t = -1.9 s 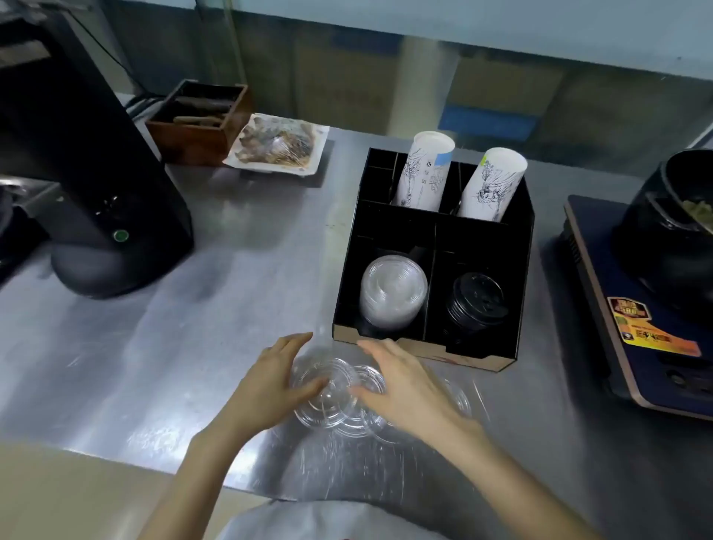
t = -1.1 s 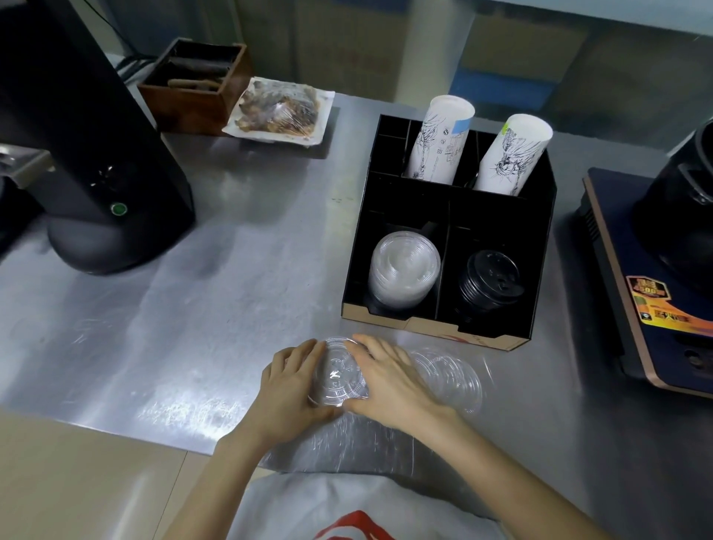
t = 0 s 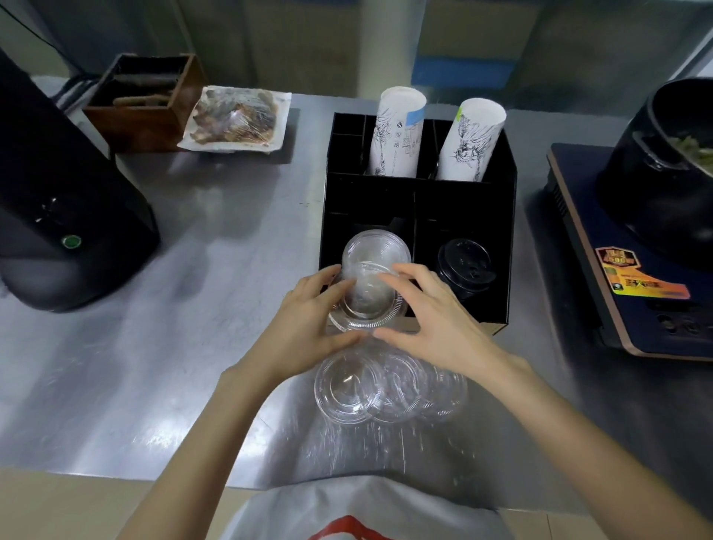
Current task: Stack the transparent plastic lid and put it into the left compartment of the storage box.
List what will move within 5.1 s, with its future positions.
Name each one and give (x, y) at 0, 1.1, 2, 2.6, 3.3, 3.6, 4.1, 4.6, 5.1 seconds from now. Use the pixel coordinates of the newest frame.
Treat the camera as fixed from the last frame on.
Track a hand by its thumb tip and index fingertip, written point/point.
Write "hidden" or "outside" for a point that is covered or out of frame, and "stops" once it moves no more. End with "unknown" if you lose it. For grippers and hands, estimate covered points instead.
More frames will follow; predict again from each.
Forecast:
transparent plastic lid: (365, 295) (377, 256) (375, 261) (375, 261) (375, 261) (375, 261) hidden hidden hidden
transparent plastic lid: (349, 386) (349, 386) (349, 386) (352, 387) (361, 346) (371, 311) (377, 257) stops
left hand: (371, 331)/(354, 276) (373, 288)/(366, 262) (362, 322)/(358, 286) (354, 421)/(337, 363) (361, 383)/(352, 324) (369, 343)/(362, 290) (371, 288)/(367, 245) (373, 289)/(364, 253) (373, 293)/(367, 259)
right hand: (370, 327)/(375, 267) (386, 285)/(386, 251) (379, 329)/(374, 295) (363, 415)/(349, 355) (374, 378)/(363, 328) (386, 342)/(380, 295) (387, 288)/(384, 247) (386, 283)/(384, 248) (392, 286)/(391, 257)

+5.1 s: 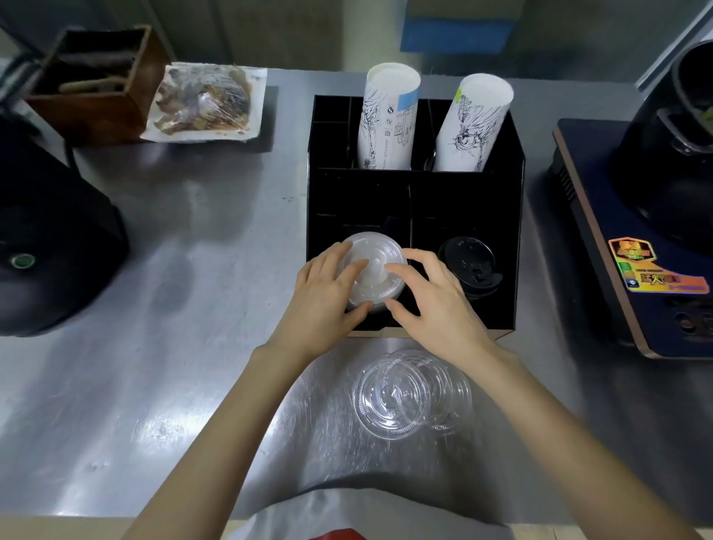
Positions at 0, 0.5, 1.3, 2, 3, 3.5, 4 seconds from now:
transparent plastic lid: (391, 397) (391, 397) (391, 399) (385, 356) (371, 266) stops
left hand: (367, 304)/(359, 265) (375, 339)/(373, 298) (391, 445)/(375, 374) (376, 395)/(379, 351) (361, 300)/(363, 270) (377, 305)/(358, 269) (371, 312)/(360, 268)
right hand: (388, 297)/(386, 263) (401, 335)/(394, 297) (396, 433)/(395, 362) (388, 396)/(386, 330) (374, 299)/(374, 248) (385, 295)/(387, 257) (394, 297)/(397, 254)

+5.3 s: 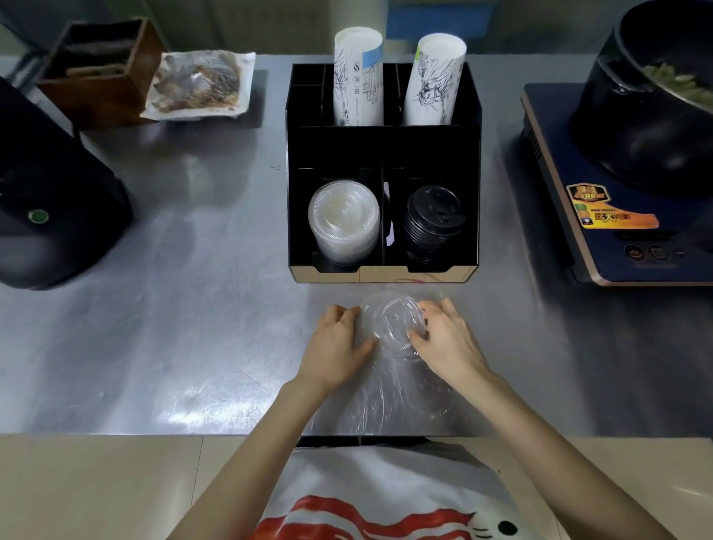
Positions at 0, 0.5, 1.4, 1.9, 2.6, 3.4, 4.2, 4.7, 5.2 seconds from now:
transparent plastic lid: (393, 323) (377, 302) (346, 213) stops
transparent plastic lid: (410, 327) (410, 327) (410, 327) (410, 327) (410, 327) (410, 327) (407, 328) (402, 324) (376, 273)
left hand: (375, 335)/(360, 310) (350, 310)/(348, 286) (322, 227)/(309, 196) (328, 222)/(306, 192) (329, 226)/(312, 197) (329, 234)/(320, 209) (396, 350)/(392, 295) (389, 352)/(390, 309) (362, 304)/(361, 266)
right hand: (411, 327)/(419, 308) (402, 301)/(403, 283) (369, 211)/(369, 182) (363, 215)/(365, 191) (363, 215)/(368, 187) (383, 226)/(382, 202) (406, 353)/(412, 298) (405, 353)/(407, 296) (383, 307)/(383, 248)

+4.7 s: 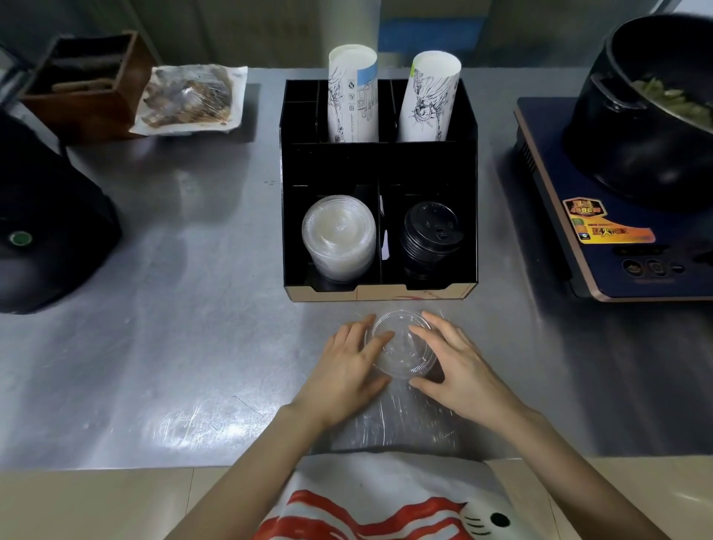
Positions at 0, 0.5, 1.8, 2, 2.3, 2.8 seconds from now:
transparent plastic lid: (402, 344) (375, 294) (340, 227) stops
left hand: (389, 374)/(389, 329) (361, 327)/(360, 288) (345, 253)/(328, 228) (345, 266)/(328, 236) (340, 268)/(329, 238) (335, 257)/(336, 218)
right hand: (405, 374)/(407, 315) (383, 330)/(382, 268) (345, 249)/(348, 209) (345, 254)/(350, 212) (343, 255)/(354, 208) (354, 248)/(357, 209)

